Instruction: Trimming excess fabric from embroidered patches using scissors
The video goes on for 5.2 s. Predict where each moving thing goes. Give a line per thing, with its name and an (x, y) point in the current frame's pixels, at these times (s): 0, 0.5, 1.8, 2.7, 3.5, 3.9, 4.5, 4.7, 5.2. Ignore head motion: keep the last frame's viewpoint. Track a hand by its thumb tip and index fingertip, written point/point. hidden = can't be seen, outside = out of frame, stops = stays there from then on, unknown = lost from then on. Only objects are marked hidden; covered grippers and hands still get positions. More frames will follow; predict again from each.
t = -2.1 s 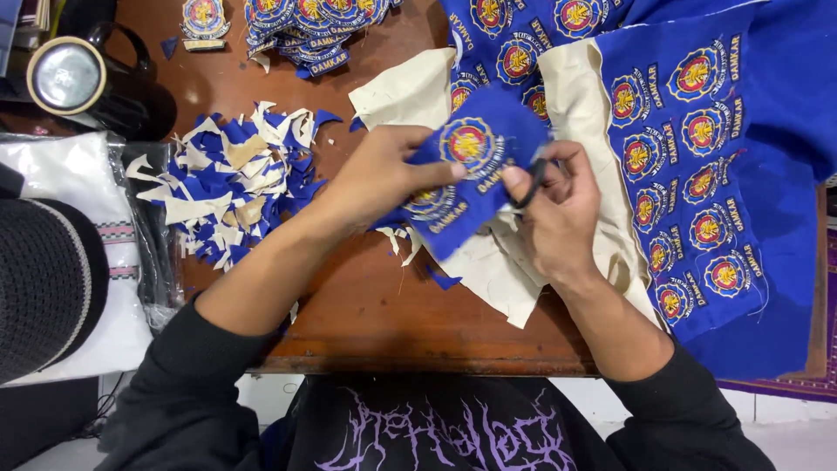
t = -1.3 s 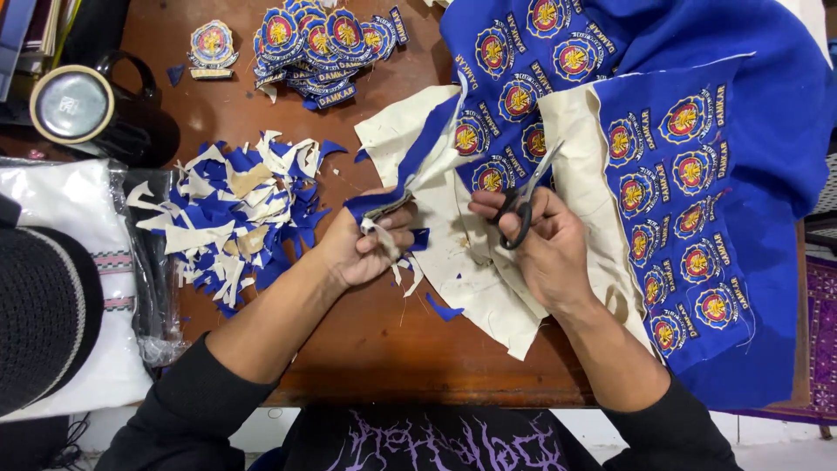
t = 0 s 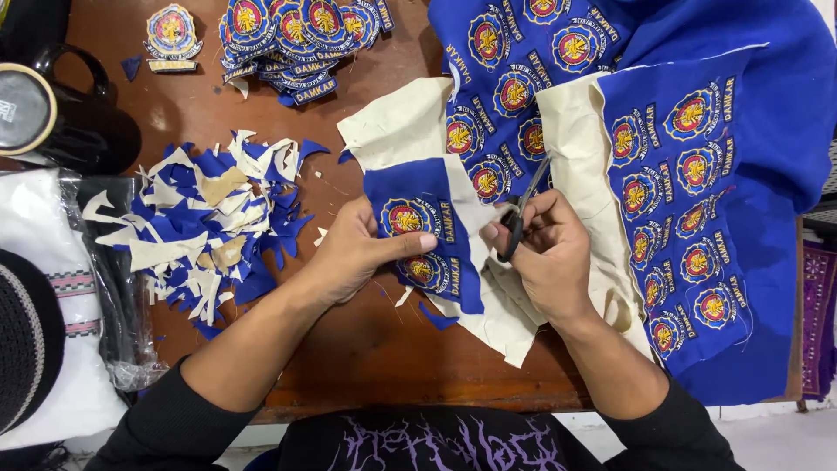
black-handled scissors: (518, 216) (491, 234) (531, 210) (455, 264) (455, 271) (454, 270) stops
blue embroidered patch fabric piece: (421, 233) (381, 200) (435, 202) (379, 173) (391, 179) (399, 189) (394, 187) stops
left hand: (438, 239)/(428, 204) (368, 170)/(361, 163) (411, 218)/(408, 214) (391, 196)/(385, 194) (406, 214)/(401, 221) (416, 224)/(411, 232) (414, 225)/(406, 221) (411, 225)/(404, 214) (404, 224)/(393, 179)
right hand: (490, 224)/(521, 224) (477, 254)/(496, 242) (496, 218)/(532, 222) (448, 295)/(457, 275) (447, 299)/(463, 288) (446, 296)/(464, 288) (443, 293)/(471, 285) (443, 293)/(472, 283) (436, 290)/(474, 277)

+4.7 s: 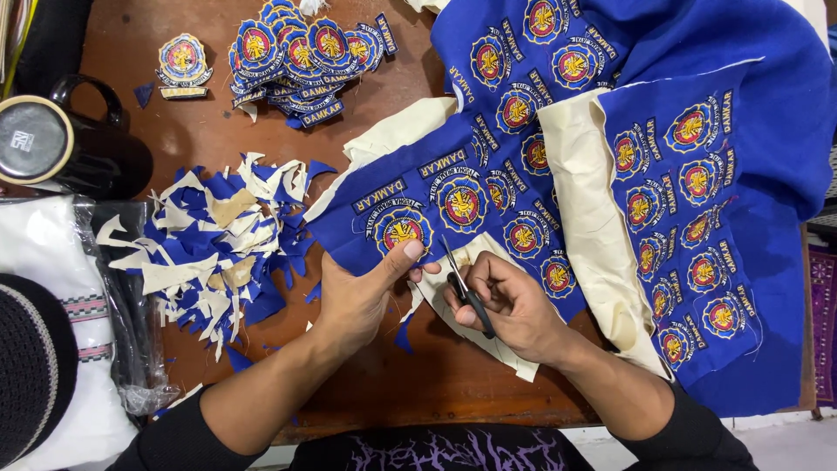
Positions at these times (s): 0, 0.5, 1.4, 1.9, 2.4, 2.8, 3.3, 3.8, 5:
blue embroidered patch fabric piece: (403, 207) (399, 206) (404, 208) (407, 211) (410, 214) (411, 217) (415, 221) (415, 223) (425, 230)
left hand: (422, 244)/(414, 233) (415, 243)/(403, 199) (420, 232)/(398, 185) (414, 231)/(402, 186) (414, 229)/(409, 189) (417, 231)/(414, 193) (423, 244)/(415, 191) (424, 250)/(418, 198) (438, 258)/(437, 205)

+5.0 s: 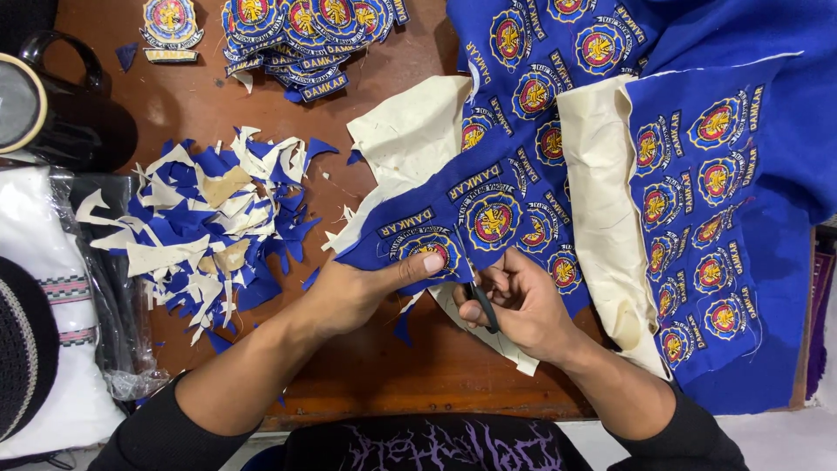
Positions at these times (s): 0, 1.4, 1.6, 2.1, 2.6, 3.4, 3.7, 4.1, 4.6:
black-handled scissors: (476, 281) (479, 286) (481, 285) (475, 282) (461, 302) (481, 314) stops
blue embroidered patch fabric piece: (438, 225) (442, 234) (444, 237) (435, 236) (425, 253) (425, 283) (424, 289) (416, 299) (420, 299)
left hand: (452, 257)/(452, 198) (438, 247)/(444, 200) (442, 249)/(448, 202) (418, 247)/(432, 221) (404, 242)/(413, 215) (411, 289)/(440, 206) (415, 304)/(444, 209) (414, 311)/(446, 214) (417, 318)/(447, 218)
right hand: (460, 309)/(498, 291) (464, 310)/(500, 292) (463, 308)/(502, 291) (463, 306)/(504, 287) (451, 321)/(492, 299) (474, 340)/(514, 303) (479, 339)/(481, 301) (483, 342)/(503, 287) (483, 343)/(504, 292)

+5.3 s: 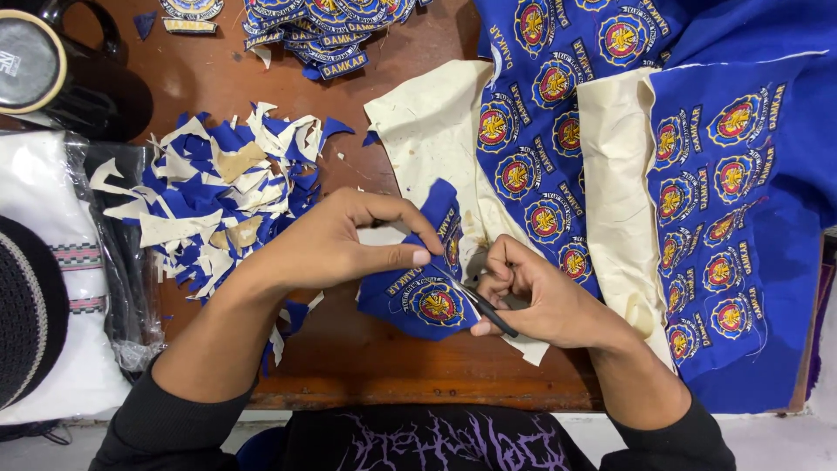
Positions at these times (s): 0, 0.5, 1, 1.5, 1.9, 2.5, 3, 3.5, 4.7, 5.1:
black-handled scissors: (479, 302) (480, 312) (491, 326) (480, 313) (476, 313) (479, 309) (478, 308) (475, 311) (470, 311) (484, 296)
blue embroidered patch fabric piece: (424, 271) (427, 286) (428, 297) (424, 286) (425, 290) (432, 293) (433, 297) (438, 300) (456, 291) (444, 202)
left hand: (429, 260)/(440, 252) (418, 292)/(453, 260) (413, 319)/(461, 272) (416, 306)/(459, 259) (420, 313)/(467, 267) (426, 314)/(470, 263) (432, 320)/(475, 267) (436, 332)/(484, 274) (444, 354)/(502, 278) (424, 289)/(465, 202)
right hand: (474, 331)/(509, 281) (478, 340)/(508, 291) (496, 357)/(508, 304) (477, 340)/(507, 294) (471, 339)/(503, 295) (473, 333)/(508, 291) (474, 332)/(511, 291) (471, 337)/(511, 294) (468, 339)/(451, 278) (473, 318)/(527, 289)

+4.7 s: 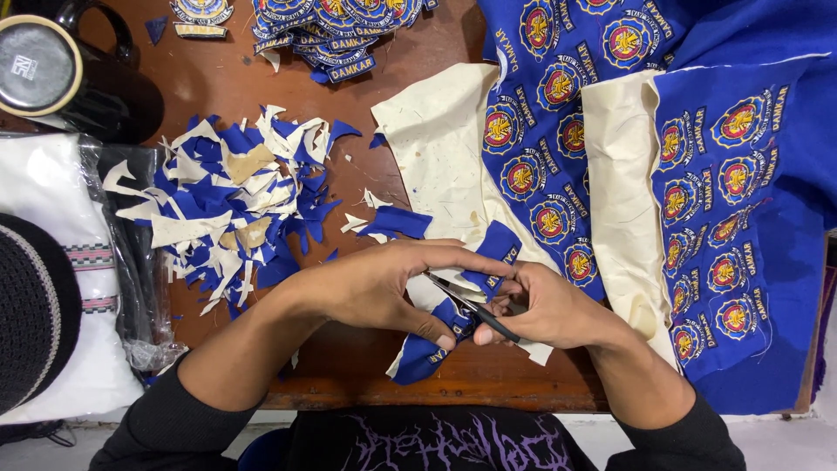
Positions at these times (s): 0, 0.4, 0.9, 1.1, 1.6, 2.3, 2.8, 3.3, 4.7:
black-handled scissors: (476, 310) (491, 294) (504, 265) (503, 263) (541, 242) (531, 248) (485, 301) (478, 296) (545, 230)
blue embroidered patch fabric piece: (464, 288) (453, 201) (332, 116) (371, 130) (485, 242) (462, 264) (415, 198) (445, 223) (420, 223)
left hand: (452, 351)/(510, 275) (433, 286)/(474, 201) (335, 126)/(304, 105) (369, 161)/(338, 94) (467, 286)/(485, 194) (473, 273)/(465, 267) (411, 195)/(424, 151) (439, 220)/(454, 183) (424, 215)/(439, 197)
right hand: (474, 337)/(457, 277) (480, 317)/(534, 288) (493, 291)/(538, 291) (490, 289)/(531, 287) (508, 266)/(543, 218) (494, 266)/(533, 238) (467, 310)/(501, 275) (476, 298)/(496, 281) (532, 256)/(535, 206)

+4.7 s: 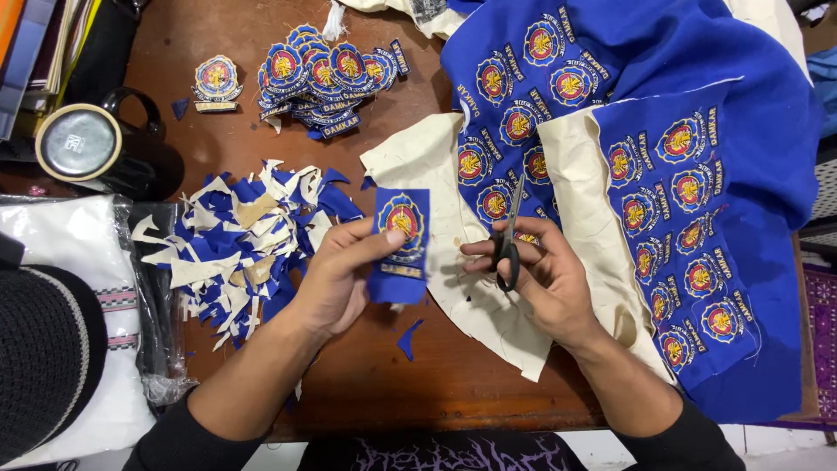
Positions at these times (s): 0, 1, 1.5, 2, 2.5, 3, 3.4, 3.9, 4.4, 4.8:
black-handled scissors: (509, 242) (494, 259) (492, 275) (458, 310) (452, 304) (448, 296) (473, 271) (506, 254) (509, 255) (475, 280)
blue embroidered patch fabric piece: (399, 243) (373, 205) (374, 212) (375, 213) (384, 221) (385, 229) (395, 239) (423, 261) (422, 259) (377, 221)
left hand: (400, 236)/(414, 221) (391, 220)/(376, 209) (388, 214)/(384, 208) (390, 213)/(382, 207) (389, 223)/(386, 213) (410, 242)/(389, 222) (424, 256)/(407, 239) (446, 281)/(437, 277) (447, 283)/(435, 272) (404, 233)/(383, 224)
right hand: (499, 265)/(498, 223) (489, 289)/(484, 239) (493, 315)/(481, 253) (460, 342)/(441, 296) (456, 331)/(437, 293) (449, 321)/(437, 278) (467, 294)/(457, 250) (481, 277)/(493, 235) (479, 272)/(500, 233) (467, 300)/(462, 265)

